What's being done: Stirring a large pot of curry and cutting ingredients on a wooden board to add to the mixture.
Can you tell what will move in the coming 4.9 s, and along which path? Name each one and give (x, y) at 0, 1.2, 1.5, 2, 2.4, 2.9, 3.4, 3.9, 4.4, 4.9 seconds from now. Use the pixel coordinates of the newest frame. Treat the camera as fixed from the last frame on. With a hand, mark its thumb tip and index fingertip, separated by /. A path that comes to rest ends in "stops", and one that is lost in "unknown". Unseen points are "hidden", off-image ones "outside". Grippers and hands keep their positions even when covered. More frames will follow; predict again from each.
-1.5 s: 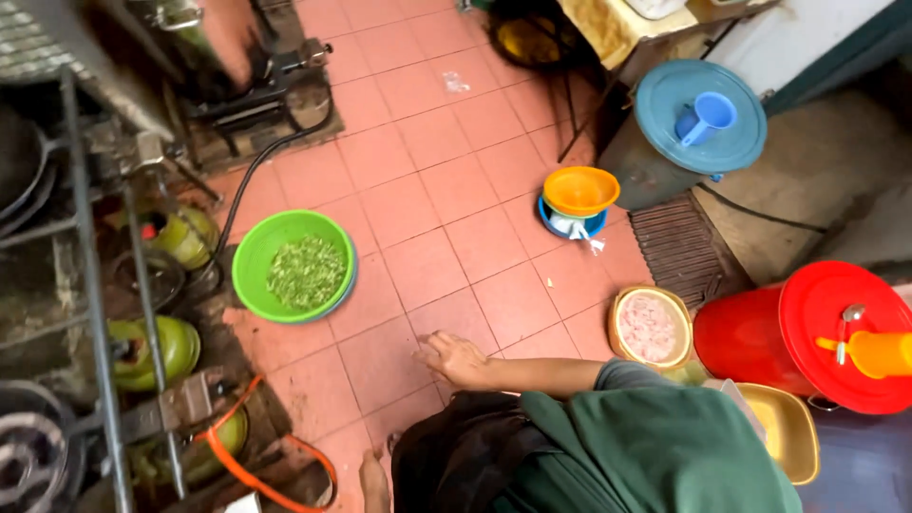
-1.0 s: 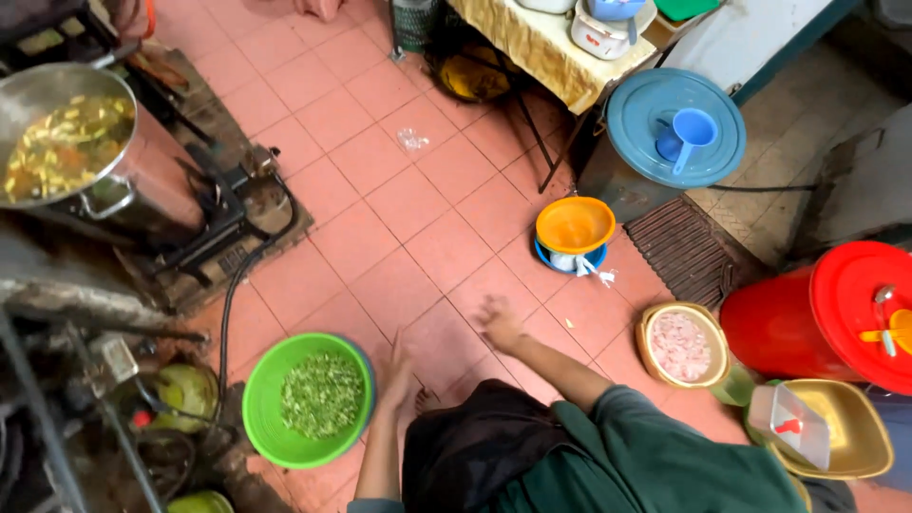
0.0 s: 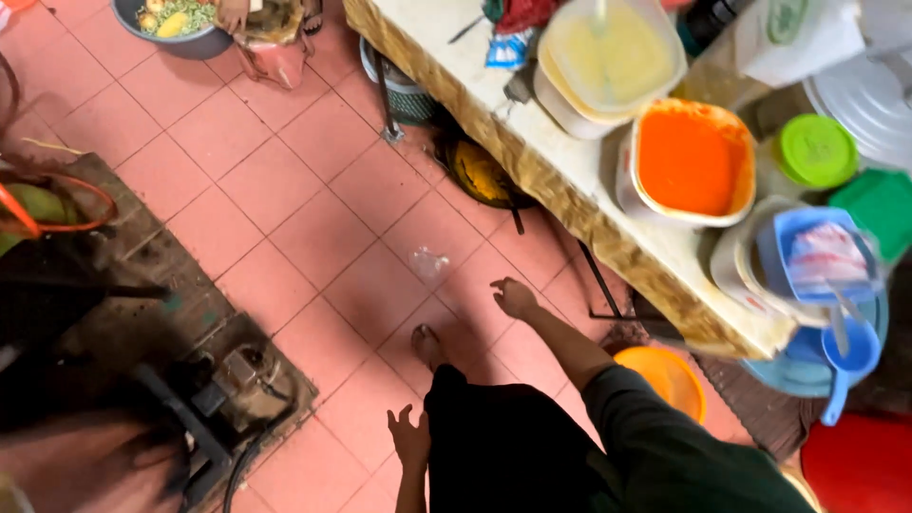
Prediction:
dark wok of yellow paste: (487, 171) (487, 171) (487, 171) (432, 219) (424, 245) (399, 278) (351, 346) outside outside outside
spatula with brown wooden handle: (514, 211) (514, 211) (514, 211) (476, 247) (442, 286) (429, 322) (404, 400) outside outside outside
crumpled clear plastic wrapper: (429, 262) (393, 163) (376, 173) (376, 173) (376, 173) (376, 173) (376, 173) hidden hidden hidden
left hand: (424, 413)/(412, 406) (412, 198)/(403, 190) (390, 172)/(386, 164) (359, 182)/(364, 181) (336, 203)/(340, 211) (284, 270)/(301, 283) (205, 445)/(226, 441) outside outside outside
right hand: (498, 296)/(492, 286) (448, 256)/(437, 249) (499, 249)/(495, 243) (508, 236)/(506, 236) (503, 239)/(502, 242) (498, 243)/(497, 249) (446, 262)/(442, 270) (199, 371)/(198, 378) outside outside

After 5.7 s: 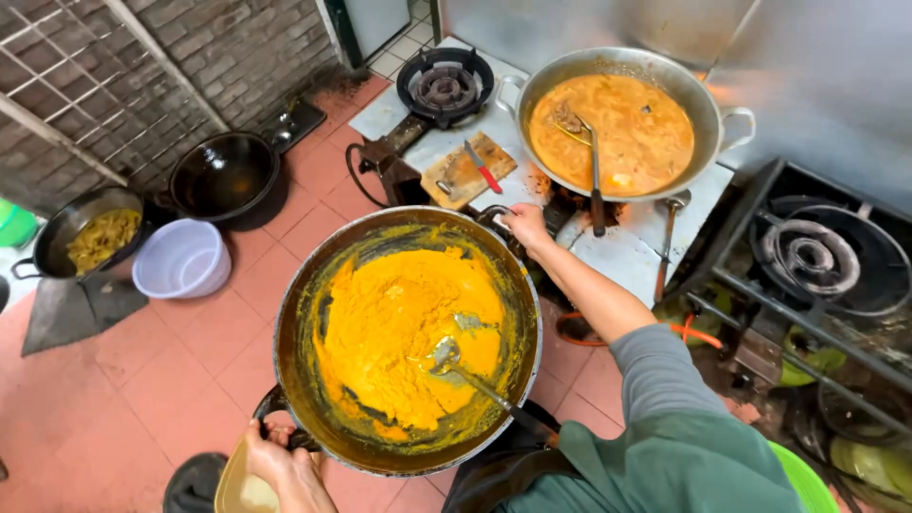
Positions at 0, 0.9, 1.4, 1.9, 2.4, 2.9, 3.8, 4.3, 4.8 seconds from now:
dark wok of yellow paste: (408, 339) (533, 147) (597, 95) (588, 67) (602, 14) stops
spatula with brown wooden handle: (492, 393) (553, 266) (587, 223) (585, 199) (592, 121) stops
long metal spatula with dark handle: (594, 171) (594, 171) (594, 171) (594, 171) (594, 171) (710, 124) (814, 99) (776, 77) (797, 3)
left hand: (250, 426)/(258, 428) (417, 140)/(420, 145) (502, 85)/(505, 102) (492, 78)/(496, 87) (477, 95)/(477, 96) (522, 201)/(528, 196) (485, 224)/(481, 227) (494, 233)/(491, 236) (507, 232)/(506, 235)
right hand: (504, 218)/(504, 221) (700, 159)/(700, 163) (761, 144)/(770, 149) (721, 129)/(753, 116) (718, 265)/(741, 263) (698, 314)/(727, 303) (784, 279)/(787, 298) (746, 249)/(744, 266) (781, 231)/(808, 229)

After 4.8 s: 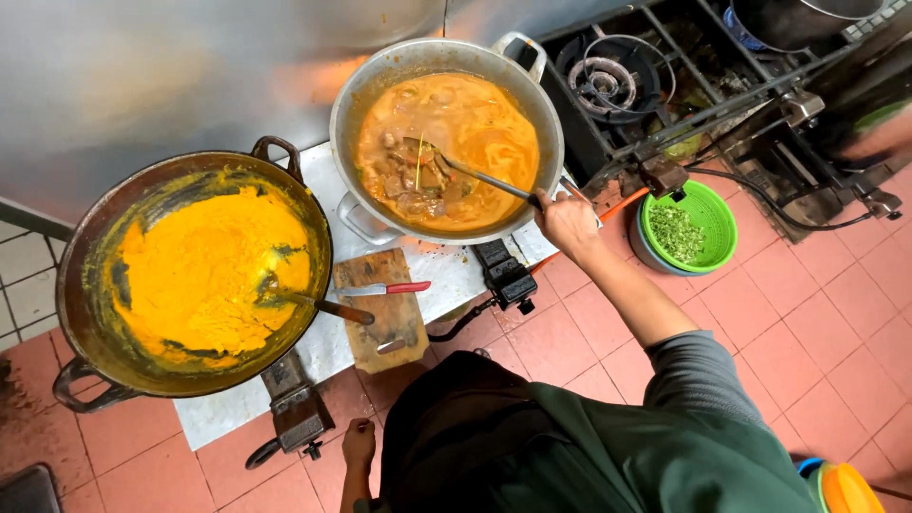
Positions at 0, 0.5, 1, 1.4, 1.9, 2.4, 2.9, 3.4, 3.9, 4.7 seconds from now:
long metal spatula with dark handle: (484, 177) (518, 203) (491, 239) (464, 183) (492, 173) (508, 115) (397, 108) (428, 125) (574, 184) (494, 312)
left hand: (371, 420)/(369, 418) (366, 423)/(362, 423) (369, 446)/(365, 445) (380, 422)/(378, 420) (372, 450)/(369, 451) (365, 455)/(361, 456) (370, 459)/(366, 461) (364, 441)/(361, 441) (368, 442)/(366, 441) (341, 485)/(341, 484)
right hand: (538, 206)/(544, 187) (597, 217)/(582, 194) (527, 246)/(531, 233) (497, 198)/(506, 187) (556, 190)/(561, 164) (569, 135)/(574, 128) (471, 105)/(462, 81) (495, 108)/(480, 90) (632, 175)/(643, 154) (569, 305)/(578, 315)

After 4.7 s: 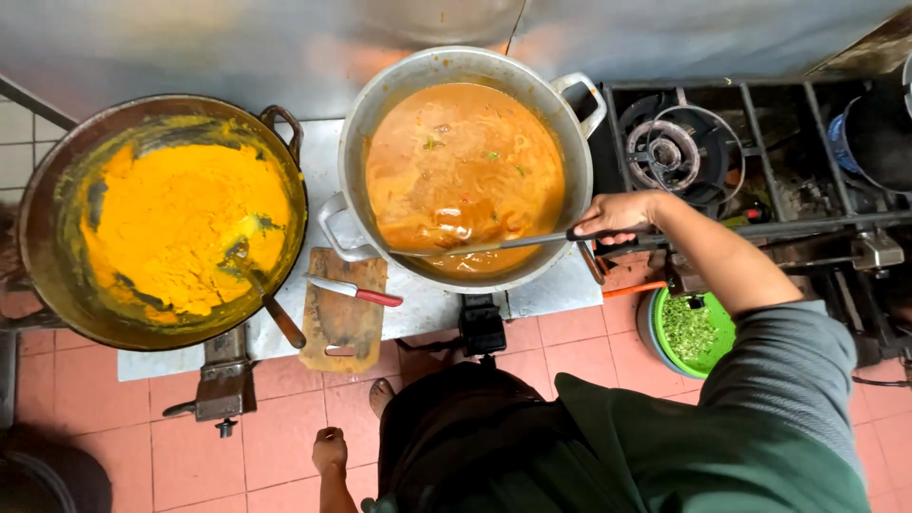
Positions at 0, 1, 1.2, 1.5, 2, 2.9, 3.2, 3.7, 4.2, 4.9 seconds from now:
long metal spatula with dark handle: (506, 244) (547, 62) (534, 94) (532, 143) (535, 154) (510, 127) (506, 155) (511, 103) (520, 103) (454, 164)
left hand: (337, 426)/(337, 428) (332, 447)/(332, 449) (338, 440)/(337, 441) (339, 443)/(338, 446) (348, 440)/(348, 443) (349, 432)/(347, 432) (349, 439)/(347, 439) (343, 464)/(340, 465) (357, 456)/(355, 458) (371, 457)/(368, 459)
right hand: (578, 233)/(586, 245) (548, 172)/(546, 151) (546, 187)/(546, 173) (532, 212)/(539, 212) (519, 234)/(521, 236) (531, 246)/(523, 224) (533, 243)/(524, 225) (541, 222)/(535, 196) (527, 254)/(531, 227) (486, 282)/(479, 257)

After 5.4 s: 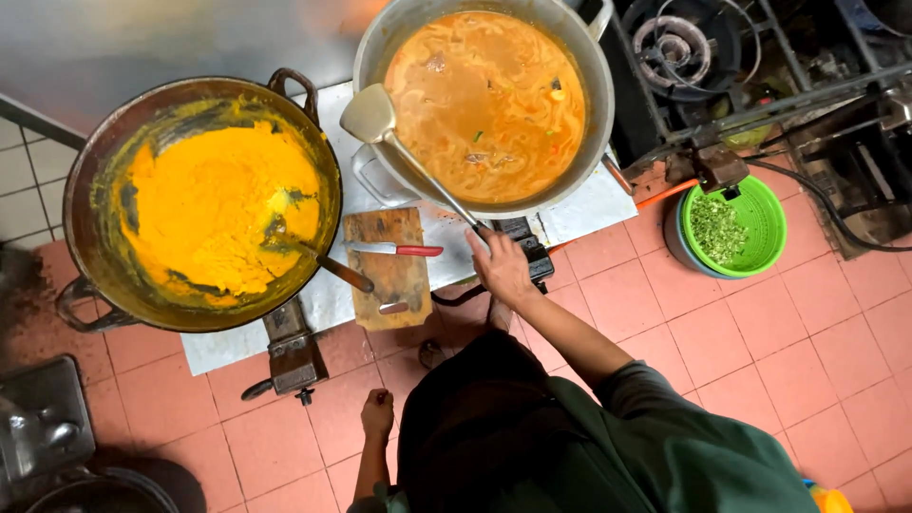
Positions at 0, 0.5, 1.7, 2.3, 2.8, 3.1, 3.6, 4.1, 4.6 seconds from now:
long metal spatula with dark handle: (428, 177) (378, 503) (378, 503) (378, 503) (378, 503) hidden hidden hidden hidden
stained wooden cutting board: (388, 269) (380, 287) outside outside (584, 407) (619, 415) outside outside outside
red-handled knife: (395, 249) (396, 272) (608, 471) (635, 444) (656, 431) (683, 492) outside outside outside
left hand: (390, 390)/(388, 388) (405, 351)/(405, 353) (401, 502)/(412, 476) (426, 396)/(435, 402) (476, 329)/(503, 324) (517, 289)/(571, 299) (634, 388)/(639, 382) (769, 427)/(764, 431) outside
right hand: (476, 261)/(468, 231) (439, 303)/(424, 278) (556, 441)/(544, 446) (554, 424)/(555, 419) (568, 420)/(569, 419) (589, 450)/(588, 450) outside outside outside

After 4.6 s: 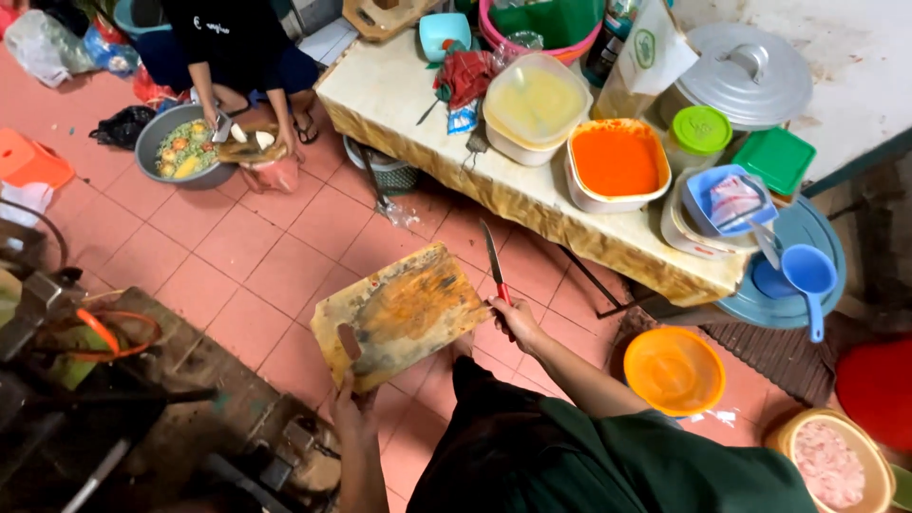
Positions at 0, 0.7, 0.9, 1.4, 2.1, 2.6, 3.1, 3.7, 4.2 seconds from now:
stained wooden cutting board: (400, 316) (330, 125) (342, 88) (382, 53) (388, 59) stops
red-handled knife: (497, 274) (420, 104) (452, 111) (446, 115) (446, 88) (409, 89) (408, 85) (409, 78) (405, 75)
round brown block of palm sugar: hidden outside outside outside outside (397, 60) (397, 65) stops
left hand: (345, 377)/(350, 371) (281, 167)/(287, 168) (293, 116)/(298, 118) (356, 55)/(344, 34) (405, 26)/(400, 1) (398, 93)/(405, 73) (400, 100)/(407, 79) stops
right hand: (494, 299)/(491, 313) (420, 120)/(418, 128) (442, 128)/(440, 134) (443, 131)/(449, 129) (441, 108)/(448, 101) (396, 108)/(409, 100) (395, 104)/(409, 96) (401, 99)/(413, 83) (398, 96)/(406, 83)

